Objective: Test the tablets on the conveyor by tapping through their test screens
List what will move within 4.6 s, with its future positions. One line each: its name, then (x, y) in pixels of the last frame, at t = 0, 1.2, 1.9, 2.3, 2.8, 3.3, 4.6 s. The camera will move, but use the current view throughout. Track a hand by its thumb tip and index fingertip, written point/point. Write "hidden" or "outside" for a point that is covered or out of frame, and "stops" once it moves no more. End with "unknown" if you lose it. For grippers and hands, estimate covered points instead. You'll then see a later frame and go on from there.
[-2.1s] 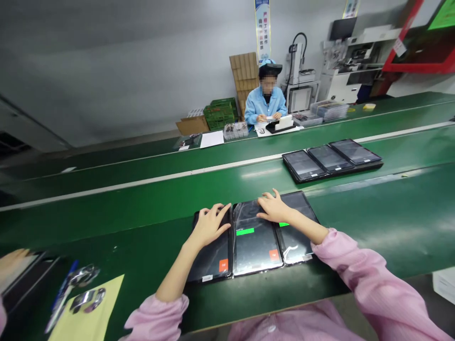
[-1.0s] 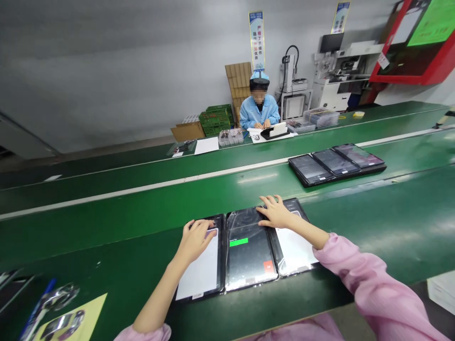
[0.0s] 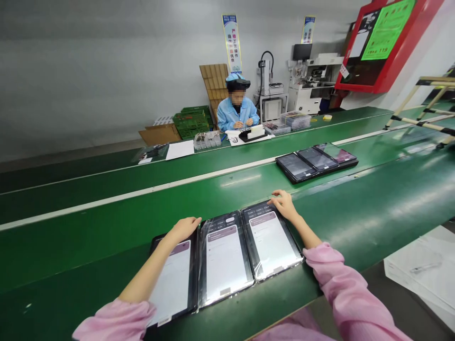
left hand: (201, 218)/(199, 227) (240, 203)/(236, 218) (224, 208)/(219, 211) (193, 219)/(183, 229) (187, 232)/(182, 224) (118, 317)/(146, 304) (136, 327)/(140, 299)
right hand: (273, 198)/(268, 204) (260, 199)/(269, 204) (259, 190)/(266, 198) (260, 196)/(270, 202) (263, 194)/(270, 204) (279, 187)/(280, 193) unknown

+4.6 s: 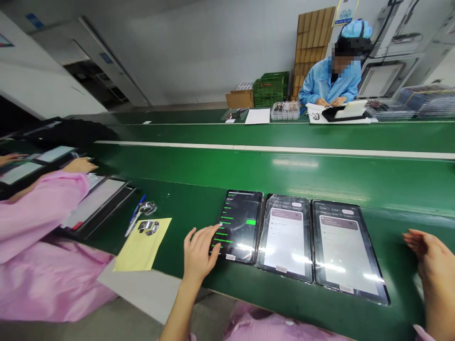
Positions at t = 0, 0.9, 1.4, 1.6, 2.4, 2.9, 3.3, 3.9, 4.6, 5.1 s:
left hand: (217, 244)/(220, 227) (222, 234)/(223, 220) (216, 230)/(214, 212) (212, 235)/(214, 217) (233, 231)/(239, 221) (255, 208)/(261, 190) (256, 214)/(259, 192) (243, 205)/(246, 196) (233, 238)/(244, 222) (258, 197)/(258, 186)

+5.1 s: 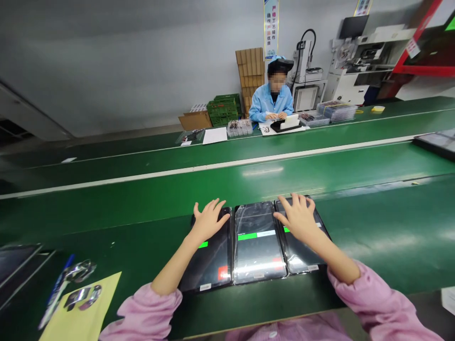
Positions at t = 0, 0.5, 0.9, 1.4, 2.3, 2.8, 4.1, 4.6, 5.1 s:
left hand: (227, 212)/(225, 202) (230, 217)/(227, 208) (230, 217)/(226, 207) (212, 230)/(213, 225) (231, 219)/(225, 209) (231, 214)/(224, 207) (275, 220)/(275, 213) (246, 227)/(250, 213) (239, 293)/(250, 281)
right hand: (274, 210)/(278, 198) (269, 244)/(270, 232) (321, 230)/(319, 222) (322, 207)/(318, 204) (317, 211)/(316, 212) (317, 210)/(314, 207) (317, 209)/(314, 206) (320, 212)/(316, 207) (298, 272)/(287, 265)

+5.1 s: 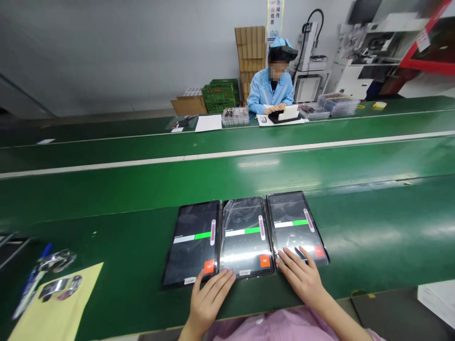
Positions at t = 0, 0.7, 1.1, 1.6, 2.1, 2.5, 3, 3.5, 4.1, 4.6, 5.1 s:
black tray of three tablets: (245, 236) (245, 236) (245, 236) (245, 236) (245, 236) (245, 236) (245, 236) (245, 236) (245, 236) (245, 236) (249, 210)
left hand: (224, 289)/(236, 277) (178, 284)/(179, 276) (175, 285)/(165, 280) (174, 285)/(164, 278) (177, 284)/(169, 275) (200, 225)/(202, 215) (221, 206)/(220, 202) (234, 203)/(242, 196) (261, 208)/(268, 205) (180, 245)/(180, 235) (165, 242)/(178, 239)
right hand: (286, 270)/(274, 262) (288, 263)/(284, 253) (236, 299)/(238, 267) (299, 271)/(293, 258) (310, 205)/(306, 201) (307, 204)/(305, 198) (306, 204)/(304, 197) (306, 205)/(307, 198) (307, 205)/(309, 199) unknown

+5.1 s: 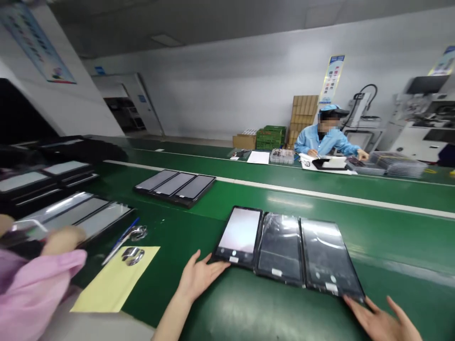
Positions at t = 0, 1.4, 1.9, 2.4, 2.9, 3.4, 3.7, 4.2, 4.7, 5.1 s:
black tray of three tablets: (281, 248) (313, 211) stops
black tray of three tablets: (175, 186) (183, 187) (203, 198) (244, 241) (282, 280) stops
left hand: (207, 248)/(214, 250) (201, 202)/(205, 201) (226, 228)/(223, 222) outside/(280, 331) (258, 303)/(262, 286) (269, 313)/(276, 285) (234, 271)/(220, 249) (257, 297)/(255, 281) (252, 293)/(242, 282) (243, 288)/(236, 277)

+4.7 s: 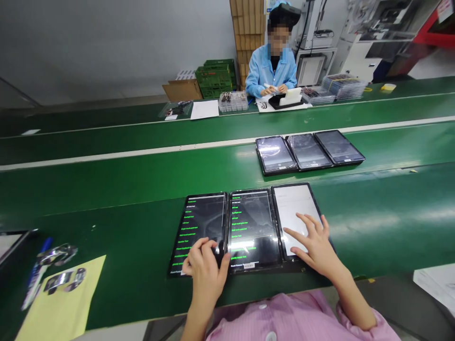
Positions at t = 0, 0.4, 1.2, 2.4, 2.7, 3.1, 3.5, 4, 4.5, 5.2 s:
left hand: (226, 253)/(217, 246) (215, 254)/(208, 247) (183, 252)/(182, 242) (192, 240)/(182, 225) (213, 238)/(214, 232) (241, 240)/(240, 222) (222, 218)/(225, 215) (220, 207)/(221, 190) (221, 211)/(216, 207) (203, 215)/(203, 215)
right hand: (291, 244)/(285, 230) (279, 201)/(277, 189) (312, 242)/(307, 225) (318, 236)/(317, 218) (320, 236)/(318, 218) (317, 234)/(315, 216) (301, 226)/(296, 217) (288, 206)/(291, 210) (254, 213)/(254, 198) (291, 200)/(290, 183)

